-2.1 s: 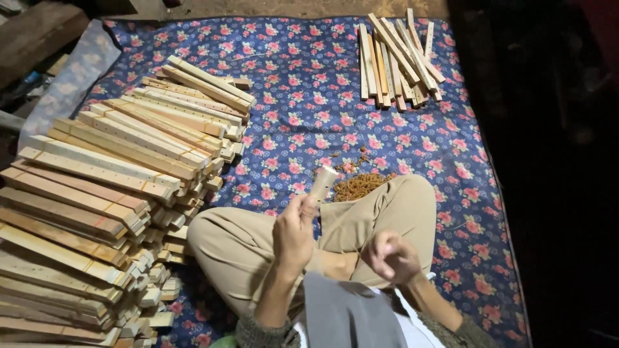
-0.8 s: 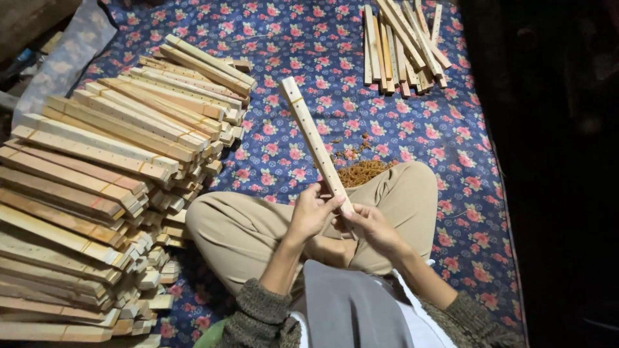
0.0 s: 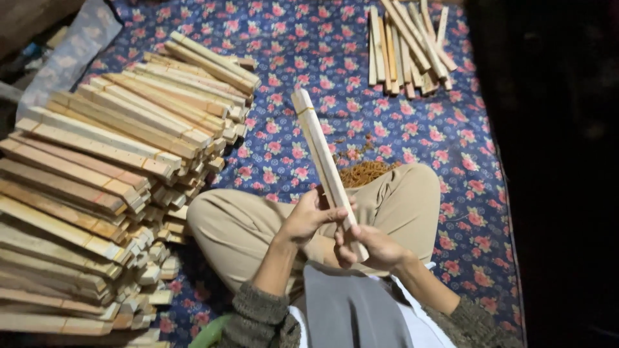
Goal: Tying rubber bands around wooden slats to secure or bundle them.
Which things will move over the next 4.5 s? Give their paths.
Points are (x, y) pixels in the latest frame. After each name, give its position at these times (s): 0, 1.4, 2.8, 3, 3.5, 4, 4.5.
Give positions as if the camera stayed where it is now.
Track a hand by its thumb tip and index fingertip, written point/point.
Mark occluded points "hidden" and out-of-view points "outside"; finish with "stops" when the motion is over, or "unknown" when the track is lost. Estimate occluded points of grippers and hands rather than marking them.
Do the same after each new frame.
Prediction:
whitish wooden slat bundle: (329, 174) (284, 189) hidden hidden hidden hidden hidden
pale wooden slat pair: (374, 48) (374, 48) (374, 48) (374, 48) (374, 48) (355, 51) (356, 69)
left hand: (351, 212)/(345, 193) (300, 230)/(286, 205) (158, 229)/(152, 211) (292, 200)/(290, 190) (354, 112)/(351, 110) (342, 86)/(347, 93) (339, 102)/(342, 111)
right hand: (351, 223)/(341, 246) (316, 241)/(304, 226) (166, 245)/(148, 228) (287, 209)/(278, 201) (361, 100)/(361, 88) (349, 94)/(352, 91) (356, 85)/(368, 86)

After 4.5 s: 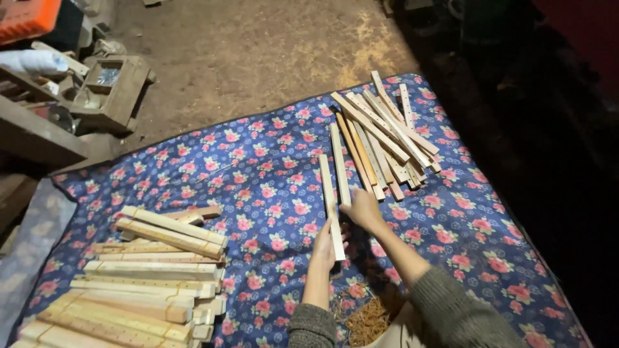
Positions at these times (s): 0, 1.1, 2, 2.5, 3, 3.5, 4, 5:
pale wooden slat pair: (336, 189) outside outside outside outside outside outside outside
tan rubber band: hidden hidden hidden hidden hidden (375, 336) outside outside
left hand: (329, 219)/(334, 222) outside outside outside outside outside outside outside
right hand: (342, 208)/(354, 204) outside outside outside (378, 297)/(374, 290) (381, 330)/(371, 328) outside outside

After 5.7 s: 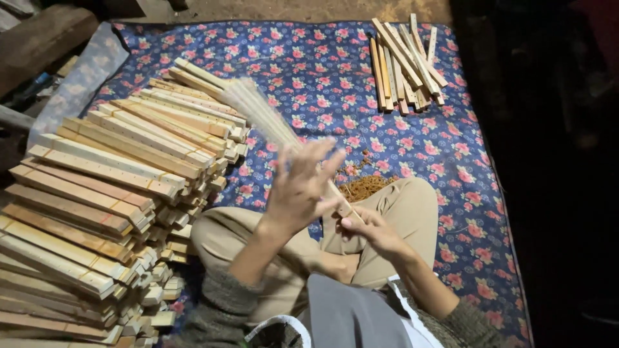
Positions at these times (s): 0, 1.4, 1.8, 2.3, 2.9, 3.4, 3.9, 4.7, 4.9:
pale wooden slat pair: (295, 155) (333, 158) (325, 199) (304, 224) (301, 251) (295, 256) (293, 258) (295, 244) (297, 240)
tan rubber band: (349, 212) hidden hidden hidden (252, 284) (247, 288) (245, 297) (235, 269) (242, 280)
tan rubber band: hidden hidden hidden hidden hidden (383, 185) (379, 177) (354, 213) (338, 208)
left hand: (337, 193)/(345, 149) (346, 192)/(344, 181) (334, 237)/(321, 210) (294, 252)/(285, 225) (342, 226)/(334, 233) (333, 230)/(326, 237) (330, 231)/(326, 236) (344, 232)/(333, 224) (335, 222)/(325, 213)
right hand: (343, 221)/(339, 221) (349, 228)/(339, 247) (369, 175)/(362, 153) (355, 175)/(348, 165) (381, 170)/(379, 165) (381, 188)/(380, 188) (378, 174)/(375, 170) (350, 234)/(344, 192) (353, 220)/(348, 193)

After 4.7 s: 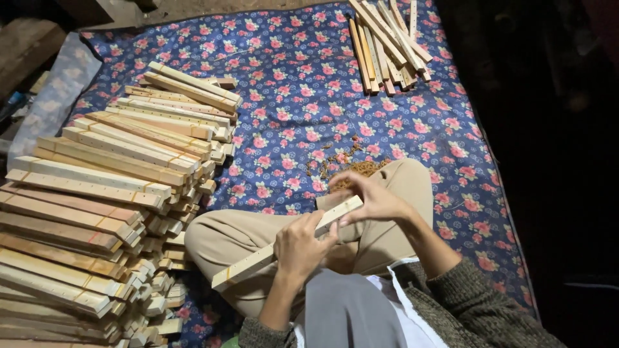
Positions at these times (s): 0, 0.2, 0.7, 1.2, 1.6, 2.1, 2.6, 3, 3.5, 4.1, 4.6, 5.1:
pale wooden slat pair: (287, 244) (288, 240) (307, 237) (268, 224) (299, 135) (290, 136) (291, 136) (291, 132) (290, 134) (307, 172) (274, 175) outside
tan rubber band: (228, 277) (237, 287) (215, 262) (190, 233) (235, 88) (247, 87) (249, 78) (251, 74) (256, 82) (280, 115) (240, 121) outside
tan rubber band: (342, 204) (326, 201) (335, 202) (344, 211) (360, 182) (344, 196) (344, 205) (345, 199) (341, 206) hidden hidden hidden
left hand: (335, 225)/(323, 218) (324, 217)/(313, 208) (334, 216)/(328, 211) (334, 223)/(317, 214) (324, 179)/(285, 156) (346, 180)/(327, 171) (337, 178)/(324, 165) (338, 178)/(325, 166) (335, 184)/(324, 171) (333, 212)/(331, 194) (317, 214)/(304, 198) (103, 257)/(68, 259)
right hand: (341, 226)/(330, 185) (343, 211)/(334, 185) (358, 194)/(352, 174) (359, 213)/(350, 174) (363, 186)/(354, 170) (330, 207)/(336, 191) (334, 212)/(335, 200) (334, 211)/(337, 201) (326, 213)/(337, 209) (335, 236)/(331, 235) (319, 224)/(314, 190) (119, 267)/(111, 249)

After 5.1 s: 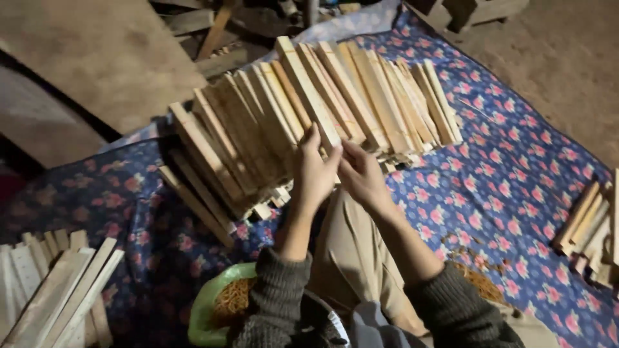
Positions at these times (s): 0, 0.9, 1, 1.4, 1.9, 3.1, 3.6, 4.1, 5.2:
pale wooden slat pair: (309, 97) (295, 120) stops
orange and pinkish slat pair: (580, 217) (580, 217) (580, 217) (580, 217) (548, 238) (450, 278) (381, 268) (380, 268) (371, 273)
left hand: (340, 144)/(317, 123) (412, 188)/(410, 176) (442, 222)/(439, 211) (509, 267)/(506, 261) (544, 246)/(537, 250) (397, 280)/(411, 277) (417, 284)/(429, 266) (418, 283)/(428, 267) (431, 288)/(411, 286)
right hand: (333, 158)/(334, 143) (392, 194)/(388, 183) (423, 221)/(422, 212) (537, 261)/(538, 260) (542, 264)/(542, 265) (521, 281)/(536, 273) (447, 274)/(471, 273) (458, 281)/(466, 272) (467, 282)/(471, 282)

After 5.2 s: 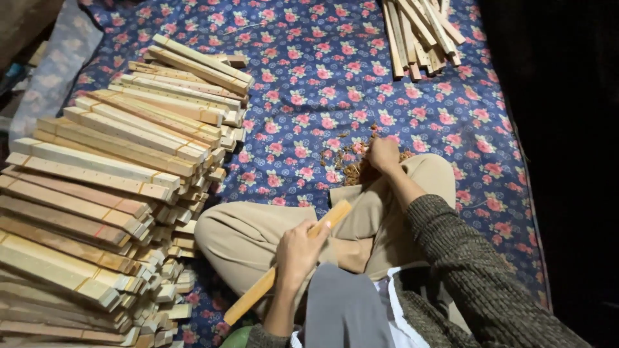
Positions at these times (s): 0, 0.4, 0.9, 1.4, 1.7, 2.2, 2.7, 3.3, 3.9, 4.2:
orange and pinkish slat pair: (287, 262) (290, 263) (289, 267) (292, 270) (287, 261) (314, 261) (277, 243) (308, 173) (335, 171) (326, 167)
tan rubber band: hidden (377, 150) (369, 197) (357, 216) (318, 211) (354, 220) (363, 229) (363, 223) (362, 234) (357, 235)
left hand: (328, 226)/(322, 233) (334, 230)/(326, 235) (339, 234)/(326, 233) (346, 237)/(332, 233) (321, 222)/(312, 213) (354, 239)/(340, 224) (354, 239)/(339, 223) (325, 178)/(322, 157) (344, 177)/(346, 162) (340, 179)/(337, 164)
right hand: (370, 154)/(372, 151) (376, 155)/(380, 149) (380, 186)/(365, 176) (375, 227)/(362, 176) (343, 240)/(346, 208) (380, 213)/(369, 185) (362, 243)/(361, 193) (366, 232)/(360, 235) (375, 222)/(347, 239) (357, 245)/(345, 238)

